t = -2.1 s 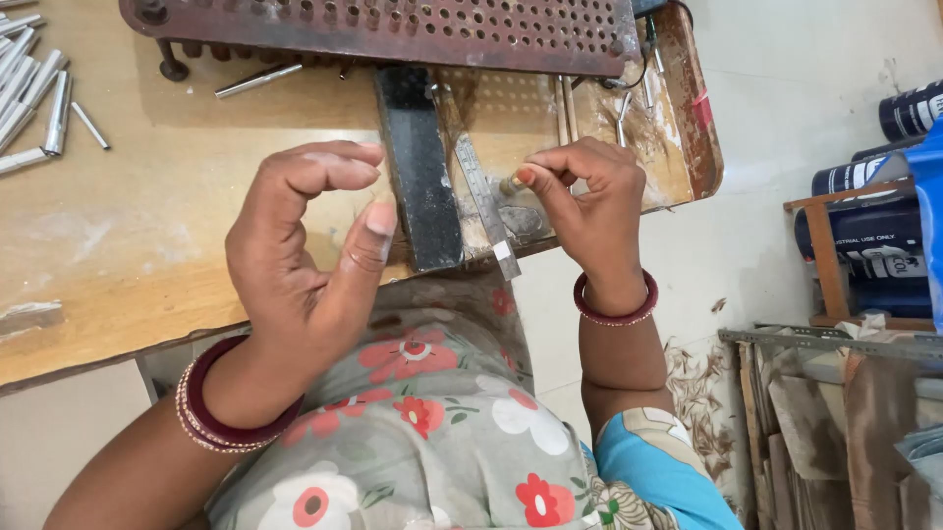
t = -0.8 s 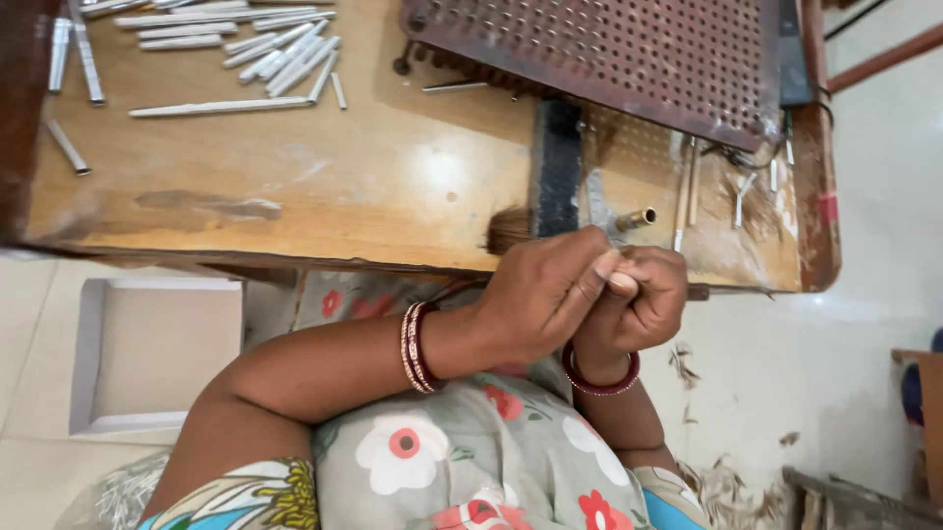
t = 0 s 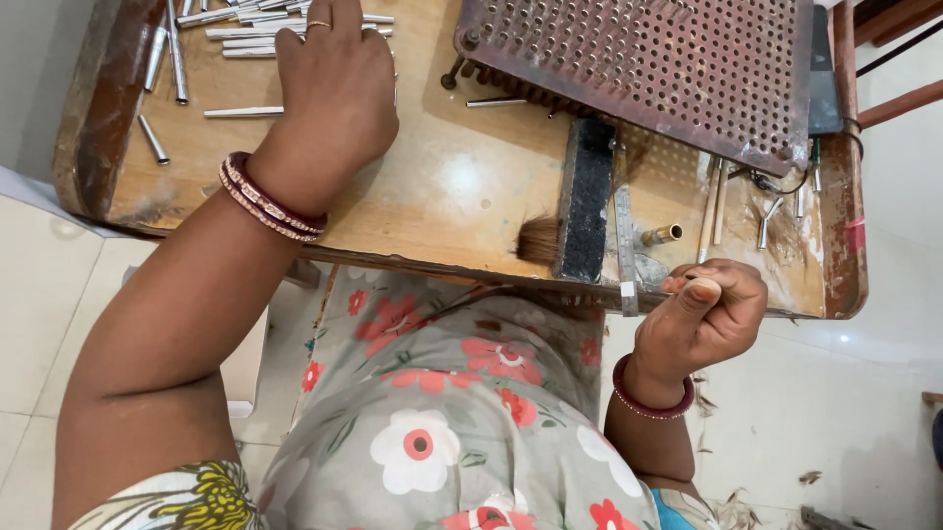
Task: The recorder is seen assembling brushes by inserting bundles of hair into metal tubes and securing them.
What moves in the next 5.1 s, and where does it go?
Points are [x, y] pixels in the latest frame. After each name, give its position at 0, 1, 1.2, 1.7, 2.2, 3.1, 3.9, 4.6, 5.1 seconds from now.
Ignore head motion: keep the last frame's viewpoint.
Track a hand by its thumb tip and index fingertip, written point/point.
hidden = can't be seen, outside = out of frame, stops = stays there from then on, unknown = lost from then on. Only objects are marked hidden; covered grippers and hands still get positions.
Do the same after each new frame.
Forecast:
small tuft of brown hair: [690, 278] [665, 282] [686, 289] [675, 292] [677, 292] [602, 293] [606, 298] [609, 302] hidden
left hand: [366, 95]/[366, 70] [507, 293]/[502, 258] [453, 337]/[461, 321] [491, 283]/[500, 266] [495, 278]/[501, 268] [554, 291]/[568, 265] [555, 298]/[570, 277] [564, 307]/[570, 283] [540, 301]/[566, 283]
right hand: [705, 292]/[709, 277] [682, 293]/[683, 279] [701, 303]/[705, 288] [690, 301]/[692, 289] [693, 303]/[695, 289] [626, 299]/[613, 285] [585, 306]/[606, 291] [584, 396]/[632, 283] [601, 306]/[614, 288]

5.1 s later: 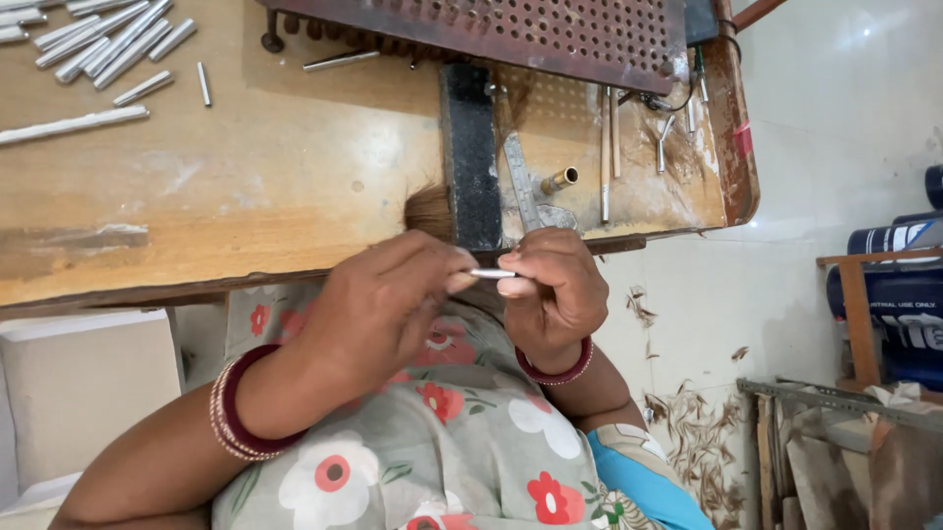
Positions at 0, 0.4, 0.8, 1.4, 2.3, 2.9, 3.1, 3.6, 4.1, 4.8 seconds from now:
wooden stick with metal tip: [604, 155] [604, 155] [611, 131] [511, 255] [590, 189] [613, 153] stops
silver metal ferrule: [492, 274] [486, 243] [423, 188] [395, 185] [402, 198] [509, 267] [504, 270] [494, 279] [485, 267] [560, 268]
small tuft of brown hair: hidden hidden hidden [446, 210] [464, 235] [477, 253] [474, 257] [477, 250] [479, 244] [555, 257]
left hand: [443, 290]/[464, 266] [467, 257]/[469, 240] [418, 202]/[411, 190] [401, 192]/[411, 178] [426, 215]/[425, 208] [477, 267]/[481, 251] [470, 256]/[479, 248] [459, 248]/[466, 256] [487, 282]/[481, 281] [491, 333]/[496, 302]
right hand: [506, 281]/[518, 256] [491, 265]/[505, 247] [605, 153]/[622, 159] [540, 276]/[550, 262] [608, 221]/[613, 212] [501, 286]/[508, 264] [498, 292]/[506, 265] [490, 304]/[501, 279] [477, 295]/[498, 288] [557, 289]/[567, 280]

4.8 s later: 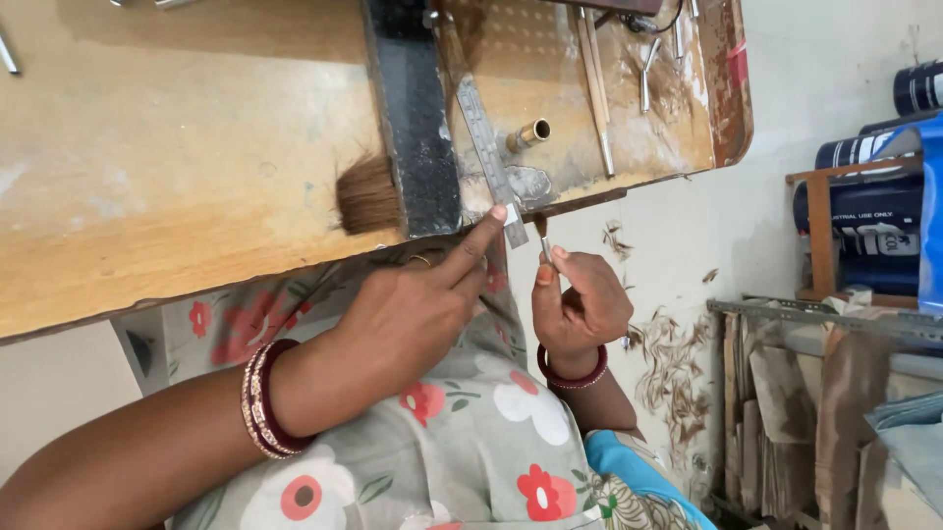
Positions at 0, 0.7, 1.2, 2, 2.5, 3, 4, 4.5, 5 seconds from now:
perforated reddish-brown metal rack: [611, 4] [611, 4] [611, 4] [611, 4] outside outside stops
silver metal ferrule: [547, 249] [538, 275] [535, 284] outside stops
small tuft of brown hair: [541, 225] [527, 238] [519, 240] [551, 35] outside stops
left hand: [473, 314]/[477, 278] [462, 308]/[488, 272] [508, 306]/[509, 281] outside outside [170, 17]/outside [317, 202]/[259, 105] [364, 211]/[347, 200] [428, 246]/[403, 252]
right hand: [545, 261]/[556, 250] [552, 290]/[547, 273] [536, 301]/[573, 293] outside outside outside [366, 202]/[366, 188] [387, 188]/[401, 187] [447, 240]/[471, 216]

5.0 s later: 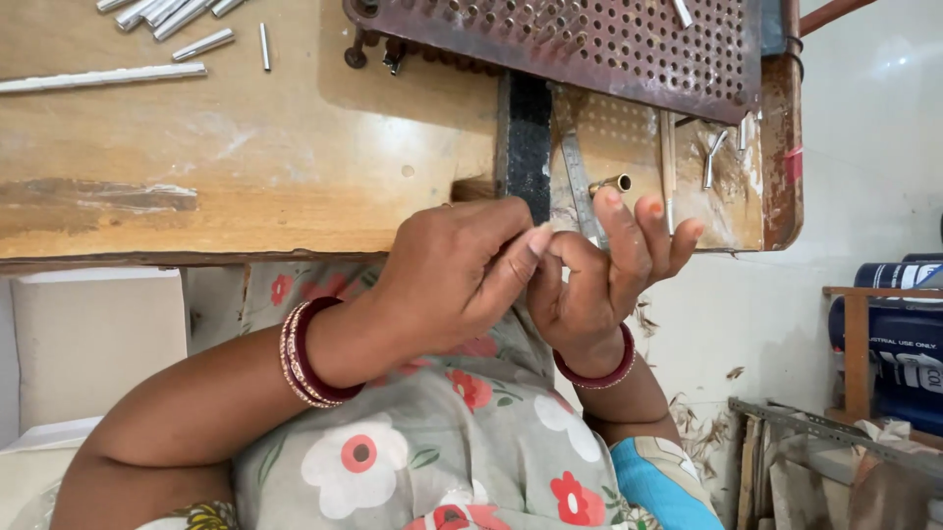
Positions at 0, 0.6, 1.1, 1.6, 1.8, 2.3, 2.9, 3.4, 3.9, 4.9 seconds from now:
short brass tube: [611, 185] [611, 185] [611, 185] [611, 185] [611, 185] [611, 185] [632, 192] [637, 191] [627, 186] [614, 192]
small tuft of brown hair: hidden [566, 210] hidden hidden hidden hidden hidden hidden hidden [643, 195]
left hand: [545, 248]/[518, 252] [547, 199]/[525, 216] [609, 252]/[590, 250] [599, 204]/[647, 144] [596, 205]/[643, 150] [599, 207]/[664, 100] [515, 161]/[481, 179] [501, 156]/[481, 156] [488, 153]/[473, 138] [562, 197]/[554, 164]
right hand: [549, 251]/[565, 237] [658, 230]/[670, 214] [616, 259]/[615, 242] [646, 192]/[637, 194] [639, 197]/[631, 198] [585, 261]/[649, 173] [603, 195]/[636, 186] [602, 193]/[631, 187] [593, 191]/[619, 195] [672, 191]/[660, 194]

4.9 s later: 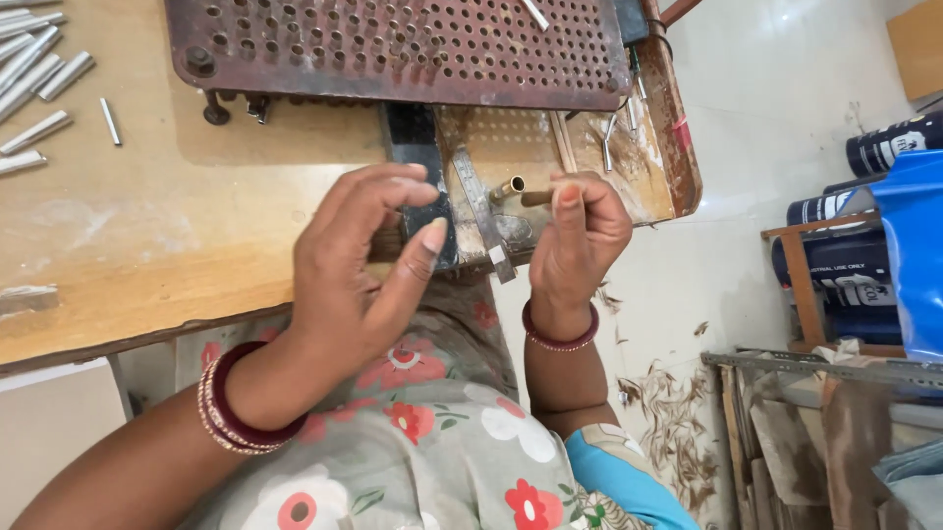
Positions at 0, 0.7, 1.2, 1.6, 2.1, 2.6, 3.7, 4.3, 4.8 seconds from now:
wooden stick with metal tip: [561, 144] [561, 144] [561, 144] [561, 144] [561, 144] [561, 144] [561, 144] [561, 144] [574, 162]
silver metal ferrule: hidden hidden hidden hidden hidden [466, 272] [459, 279] [461, 288] [373, 218]
small tuft of brown hair: [536, 197] [525, 263] [534, 266] [551, 244] [524, 259] [491, 270] [498, 278] [491, 287] hidden
left hand: [433, 222]/[417, 193] [502, 259]/[488, 262] [408, 245]/[381, 247] [99, 80]/[95, 61] [296, 206]/[286, 154] [443, 281]/[448, 256] [440, 283]/[447, 269] [452, 300]/[455, 279] [391, 232]/[382, 216]
right hand: [559, 188]/[553, 192] [518, 286]/[518, 235] [546, 276]/[551, 253] [566, 263]/[574, 234] [539, 261]/[540, 241] [521, 277]/[506, 261] [507, 323]/[519, 252] [488, 365]/[500, 256] [564, 157]/[580, 144]

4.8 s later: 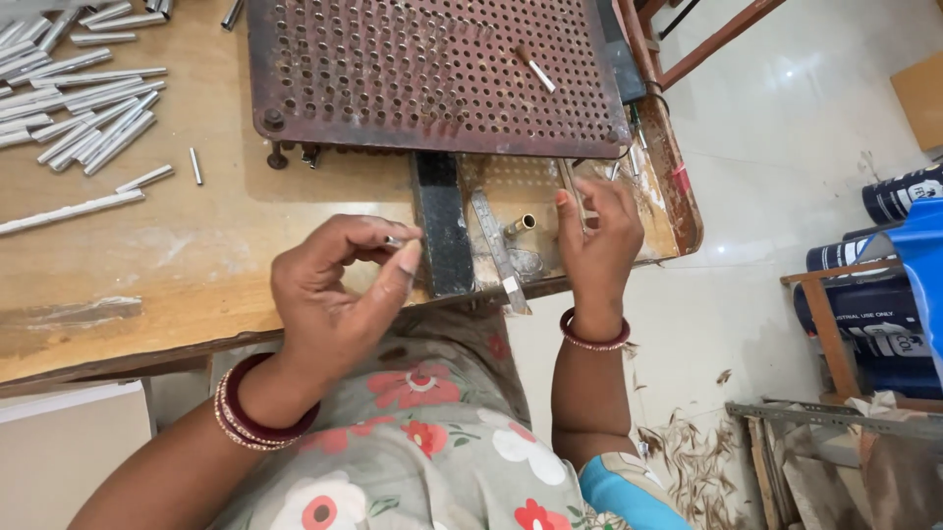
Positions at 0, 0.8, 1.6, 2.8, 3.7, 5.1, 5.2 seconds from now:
wooden stick with metal tip: [572, 196] [602, 219] [480, 287] [549, 218] stops
silver metal ferrule: [395, 241] [373, 207] [394, 230] [471, 321] [488, 336] [574, 152] hidden
small tuft of brown hair: hidden hidden hidden hidden [478, 303] [557, 131] hidden
left hand: [410, 254]/[403, 240] [382, 226]/[373, 217] [400, 243]/[401, 239] [437, 292]/[445, 296] [476, 333]/[477, 330] [447, 305]/[450, 283] [411, 273]/[413, 250]
right hand: [562, 192]/[577, 181] [613, 243]/[617, 245] [497, 301]/[504, 287] [471, 338]/[483, 313] [489, 362]/[507, 334] [579, 181]/[587, 168] [568, 143]/[581, 121]

